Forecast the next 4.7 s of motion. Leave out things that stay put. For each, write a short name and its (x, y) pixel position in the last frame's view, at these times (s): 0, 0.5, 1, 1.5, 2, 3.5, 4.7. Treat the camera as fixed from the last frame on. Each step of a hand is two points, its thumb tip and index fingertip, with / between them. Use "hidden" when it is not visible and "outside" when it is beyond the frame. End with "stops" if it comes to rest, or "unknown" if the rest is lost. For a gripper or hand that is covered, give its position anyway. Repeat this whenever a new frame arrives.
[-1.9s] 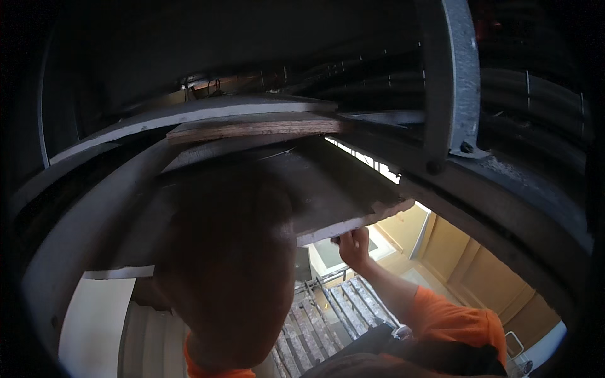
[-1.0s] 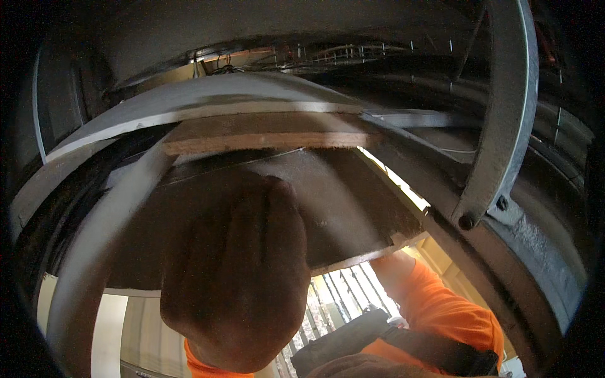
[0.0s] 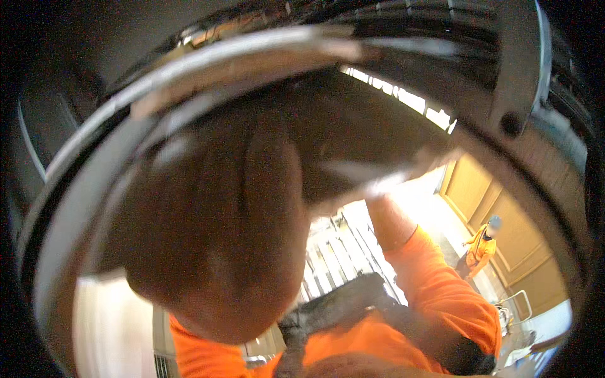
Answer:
red utility knife: hidden (326, 100) (282, 74) (265, 103) (248, 91) (246, 93) (276, 146)
white drywall panel piece: (279, 161) (300, 104) (219, 103) (85, 128) (85, 144) (125, 125) (176, 119)
left hand: (264, 180)/(266, 129) (259, 130)/(189, 91) (190, 149)/(152, 136) unknown
right hand: (337, 112)/(332, 105) (317, 100)/(319, 91) (274, 71)/(281, 66) (260, 101)/(257, 103) (264, 66)/(253, 71) (254, 65)/(249, 75) (290, 106)/(274, 110)

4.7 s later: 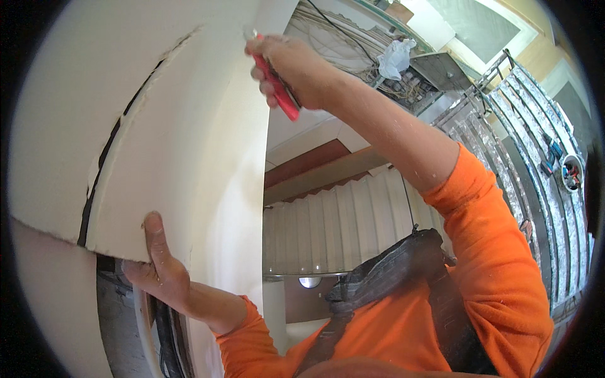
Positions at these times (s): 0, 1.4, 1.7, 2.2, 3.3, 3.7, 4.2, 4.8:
red utility knife: (274, 80) (340, 28) (266, 16) (236, 17) (265, 73) (191, 155) (197, 166) (239, 253)
white drywall panel piece: (151, 161) (136, 167) (153, 158) (145, 158) (134, 172) (155, 118) (178, 118) (176, 135)
left hand: (150, 216)/(146, 214) (138, 229)/(100, 237) (146, 205)/(139, 218) (144, 199)/(137, 203) (161, 217)/(145, 212) (169, 213)/(144, 205) (189, 211)/(175, 210) (170, 216)/(144, 193)
right hand: (251, 43)/(248, 53) (332, 32)/(334, 27) (233, 27)/(238, 28) (200, 29)/(208, 36) (233, 80)/(227, 71) (155, 240)/(146, 223) (166, 231)/(164, 215) (206, 237)/(172, 231)

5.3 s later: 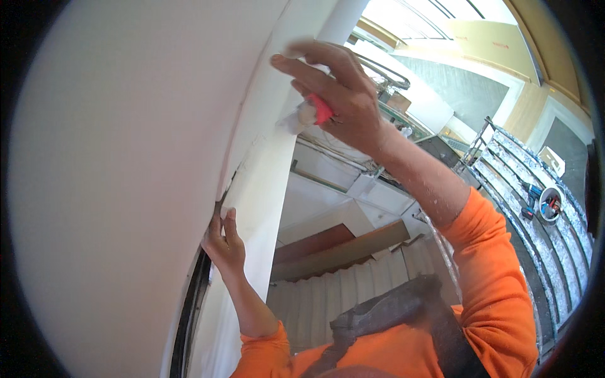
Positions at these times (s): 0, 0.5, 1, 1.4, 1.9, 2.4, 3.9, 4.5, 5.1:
red utility knife: (321, 111) (308, 102) (303, 85) (344, 151) (358, 189) (348, 225) (282, 125) (283, 127) (369, 194)
white drywall panel piece: (244, 184) (250, 182) (241, 178) (242, 185) (201, 231) hidden (205, 220) (212, 217) hidden
left hand: (229, 209)/(218, 202) (235, 208)/(227, 198) (231, 208)/(213, 196) (221, 208)/(204, 198) (180, 273)/(163, 286) (260, 250)/(237, 254) (170, 243)/(144, 254) (178, 228)/(149, 247) (279, 250)/(271, 256)
right hand: (300, 84)/(282, 60) (287, 88)/(259, 72) (268, 65)/(265, 57) (342, 153)/(345, 152) (355, 180)/(356, 182) (342, 219)/(346, 221) (280, 111)/(278, 114) (277, 113)/(274, 115) (363, 191)/(361, 194)

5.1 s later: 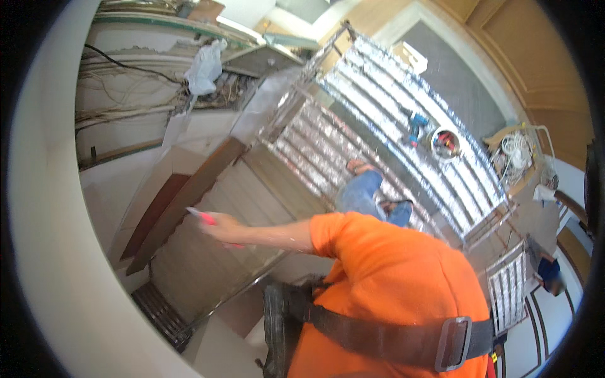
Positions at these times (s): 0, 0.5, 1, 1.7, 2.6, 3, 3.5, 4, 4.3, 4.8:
red utility knife: (212, 221) (348, 206) (403, 190) outside outside outside outside (156, 364) outside outside
left hand: outside (235, 374)/(226, 363) unknown
right hand: (201, 226)/(200, 225) (345, 213)/(347, 216) (395, 188)/(387, 197) outside outside outside outside (135, 371)/(135, 362) unknown

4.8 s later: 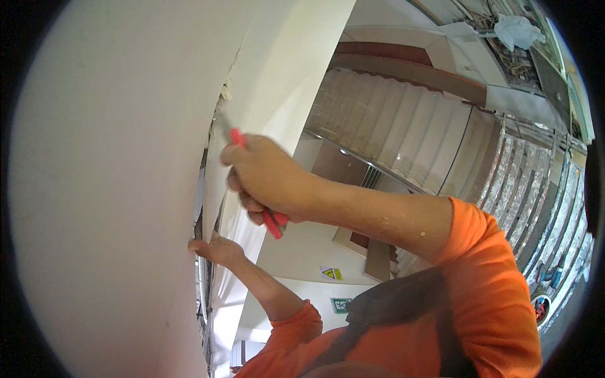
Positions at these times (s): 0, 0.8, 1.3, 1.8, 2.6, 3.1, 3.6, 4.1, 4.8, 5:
red utility knife: (253, 180) (278, 67) (298, 21) outside (285, 50) (275, 98) (255, 90) (256, 100) stops
white drywall panel piece: (217, 175) (224, 159) (223, 157) (221, 157) (223, 155) (219, 163) (219, 164) stops
left hand: (186, 244)/(182, 229) (181, 245)/(189, 230) (180, 245)/(192, 229) (179, 248)/(187, 232) (176, 252)/(195, 234) (177, 251)/(189, 234) (183, 251)/(192, 237) (192, 242)/(195, 230) (193, 225)/(203, 229) (193, 221)/(199, 219)
right hand: (234, 142)/(234, 154) (261, 33)/(254, 43) outside outside (272, 20)/(265, 28) (253, 72)/(255, 82) (219, 101)/(254, 65) (214, 120)/(252, 69) (218, 116)/(254, 74) (217, 115)/(254, 75)

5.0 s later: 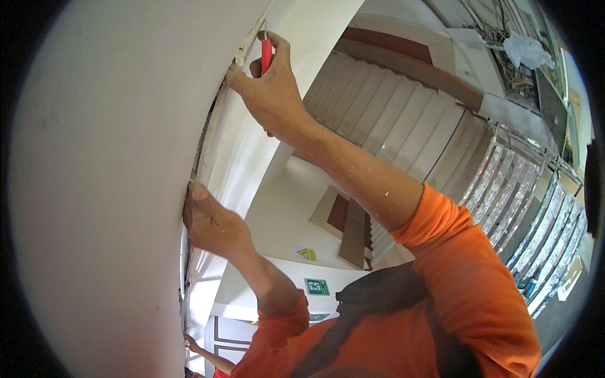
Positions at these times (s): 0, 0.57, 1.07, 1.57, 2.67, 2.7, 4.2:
red utility knife: (268, 68) (263, 67) (275, 78) (288, 37) (285, 36) (286, 34) outside
white drywall panel piece: (222, 132) (226, 134) (231, 114) (233, 107) (244, 90) (244, 87) (249, 76)
left hand: (188, 187)/(191, 185) (180, 165)/(196, 170) (176, 172)/(197, 173) (178, 170)/(200, 173) (242, 107)/(222, 101) (239, 103)/(221, 100) (215, 86)/(218, 103)
right hand: (227, 76)/(268, 41) (223, 78)/(268, 44) (239, 70)/(281, 43) (248, 34)/(287, 5) (256, 40)/(298, 7) (255, 40)/(297, 7) outside

